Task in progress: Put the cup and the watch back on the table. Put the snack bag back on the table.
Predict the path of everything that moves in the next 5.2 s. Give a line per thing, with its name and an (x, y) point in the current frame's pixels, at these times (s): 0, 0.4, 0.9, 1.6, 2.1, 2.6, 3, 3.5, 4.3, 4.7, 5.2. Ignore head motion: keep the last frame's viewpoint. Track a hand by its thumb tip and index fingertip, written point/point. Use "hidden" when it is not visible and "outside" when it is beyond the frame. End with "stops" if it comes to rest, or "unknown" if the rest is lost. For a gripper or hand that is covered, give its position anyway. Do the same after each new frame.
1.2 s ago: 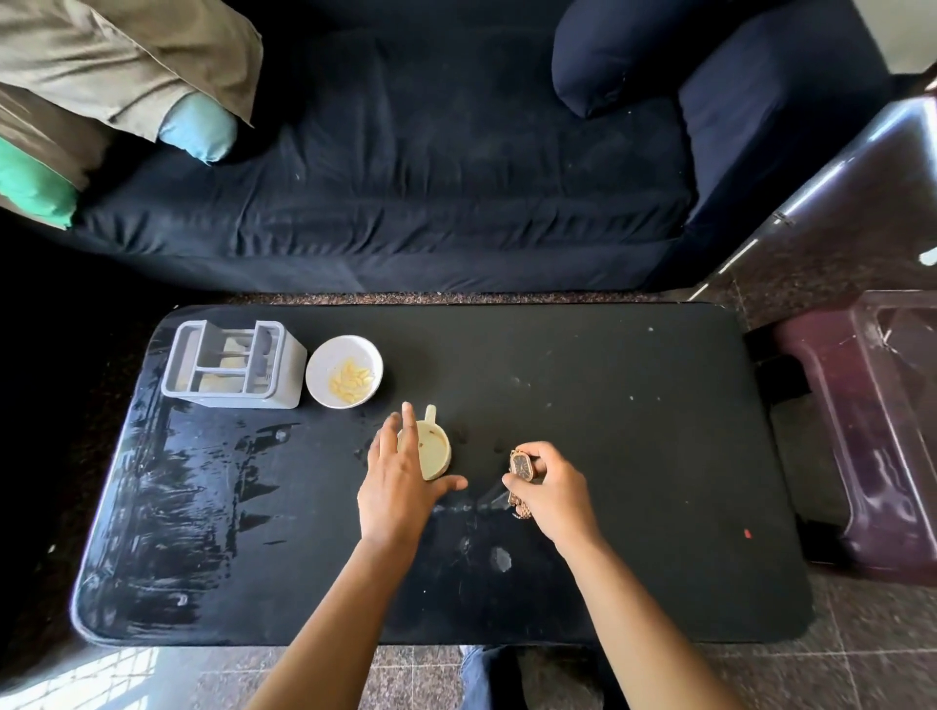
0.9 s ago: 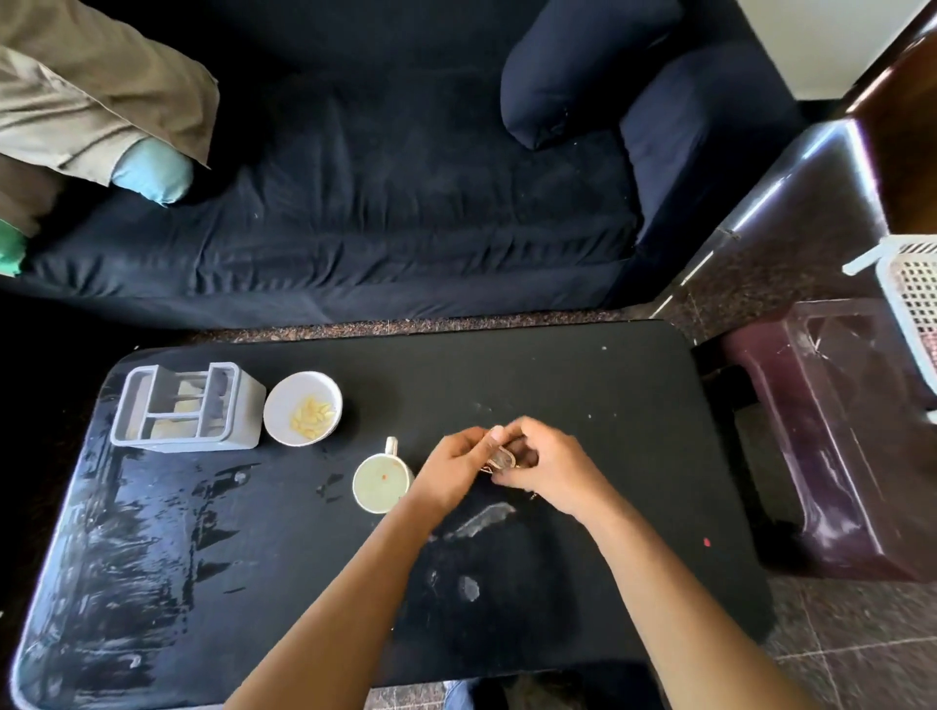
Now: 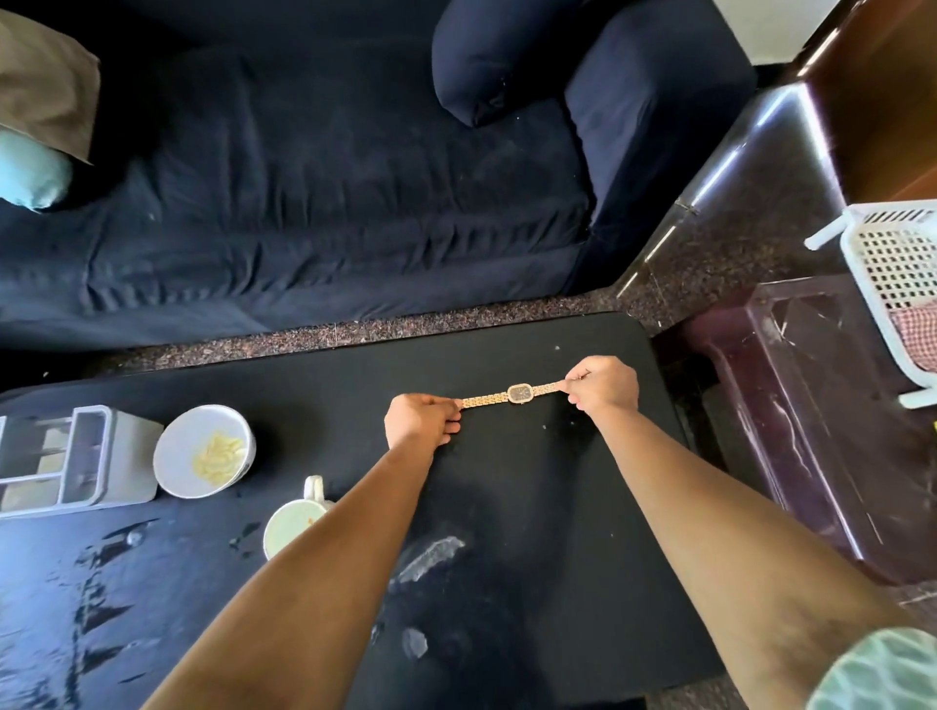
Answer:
yellow soya chunks packet: hidden hidden outside outside (904, 481) outside (818, 533) (629, 549) (648, 539) (669, 542) (669, 542)
green snack bag: hidden hidden hidden outside outside outside outside (734, 545) (742, 533) (636, 561) (492, 564)
left hand: (456, 403)/(458, 406) (460, 399)/(454, 408) (458, 401)/(444, 423) (876, 465)/(862, 461) outside/(930, 479) outside (792, 517)/(800, 523) (576, 491)/(560, 470) (663, 582)/(654, 493) (536, 569)/(530, 544) (490, 591)/(465, 561)
right hand: (562, 387)/(565, 386) (580, 392)/(571, 378) (582, 385)/(582, 380) outside outside outside outside (706, 539)/(713, 513) (717, 520)/(727, 498) (614, 552)/(618, 508) (492, 559)/(510, 529)

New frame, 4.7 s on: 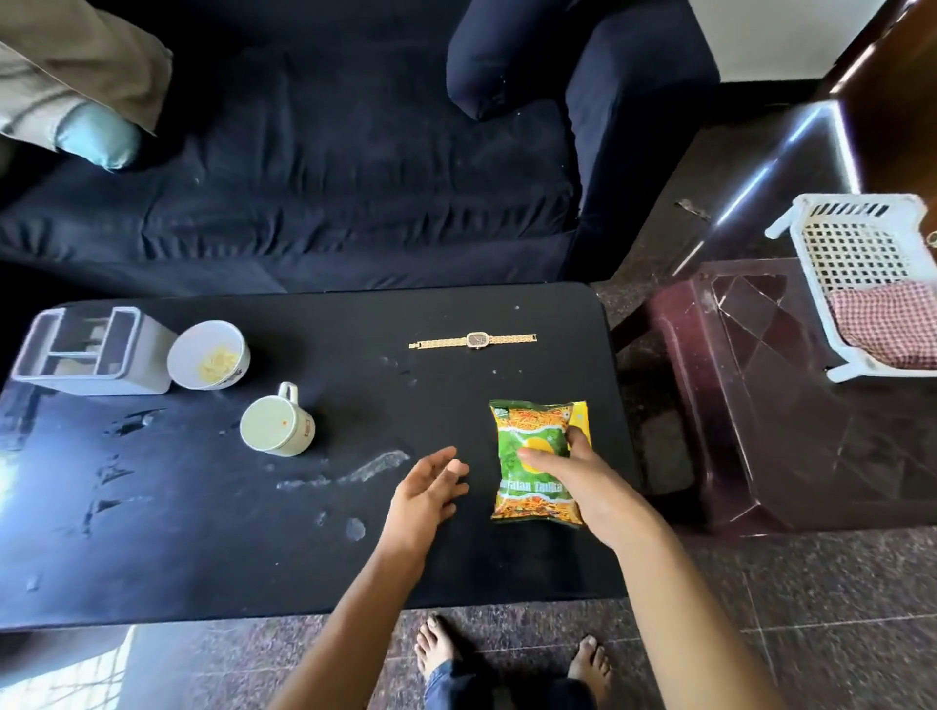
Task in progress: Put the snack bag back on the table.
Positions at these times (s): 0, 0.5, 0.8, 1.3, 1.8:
yellow soya chunks packet: (580, 420) (580, 420) (526, 450) (539, 461) (539, 461)
green snack bag: (534, 461) (428, 468) (435, 472) stops
left hand: (458, 468)/(459, 452) (422, 489)/(408, 467) (442, 477)/(427, 426) (469, 487)/(455, 438) (475, 487)/(457, 440)
right hand: (517, 451)/(535, 426) (428, 464)/(451, 447) (524, 436)/(535, 407) (510, 450)/(527, 431) (503, 459)/(521, 430)

